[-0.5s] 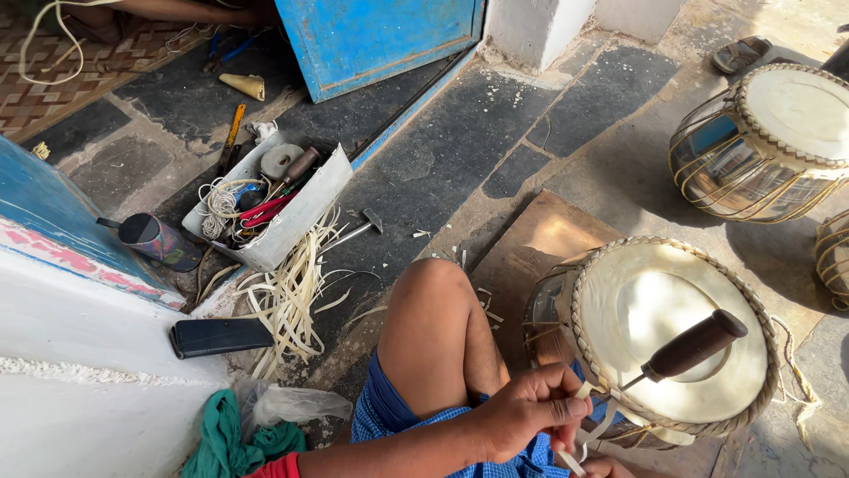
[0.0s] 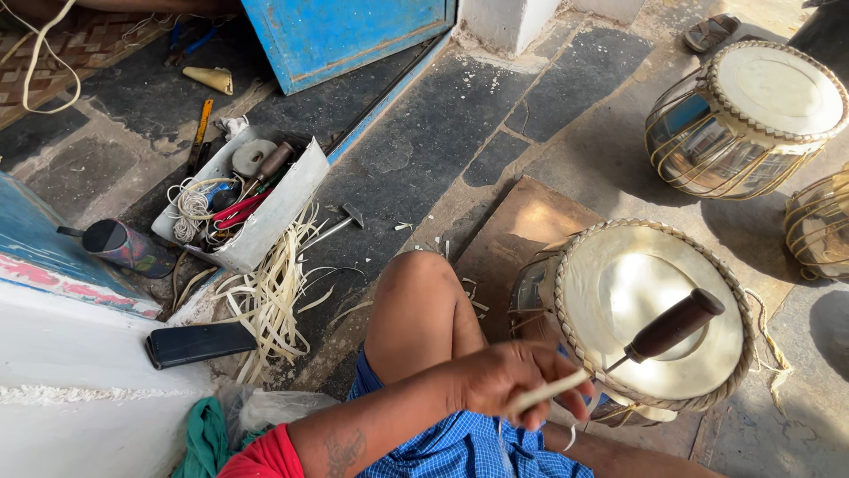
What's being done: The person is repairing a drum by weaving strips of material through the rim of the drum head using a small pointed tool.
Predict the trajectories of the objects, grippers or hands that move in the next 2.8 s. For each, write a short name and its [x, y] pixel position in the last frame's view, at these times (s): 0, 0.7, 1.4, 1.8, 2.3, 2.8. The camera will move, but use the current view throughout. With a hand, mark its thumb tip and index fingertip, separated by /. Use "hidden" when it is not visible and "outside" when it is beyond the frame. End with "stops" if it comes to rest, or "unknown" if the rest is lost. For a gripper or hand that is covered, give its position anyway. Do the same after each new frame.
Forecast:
cream rawhide lacing strip: [547, 393] [481, 451] outside [545, 431] [561, 411] [566, 405]
left hand: [540, 387]/[574, 391] [419, 415]/[409, 440] [546, 415]/[548, 416] [565, 454]/[572, 435] [582, 425]/[581, 423] [576, 420]/[579, 411]
right hand: [587, 426]/[588, 431] outside outside [569, 445]/[565, 425] [619, 412]/[599, 408] [589, 414]/[598, 400]

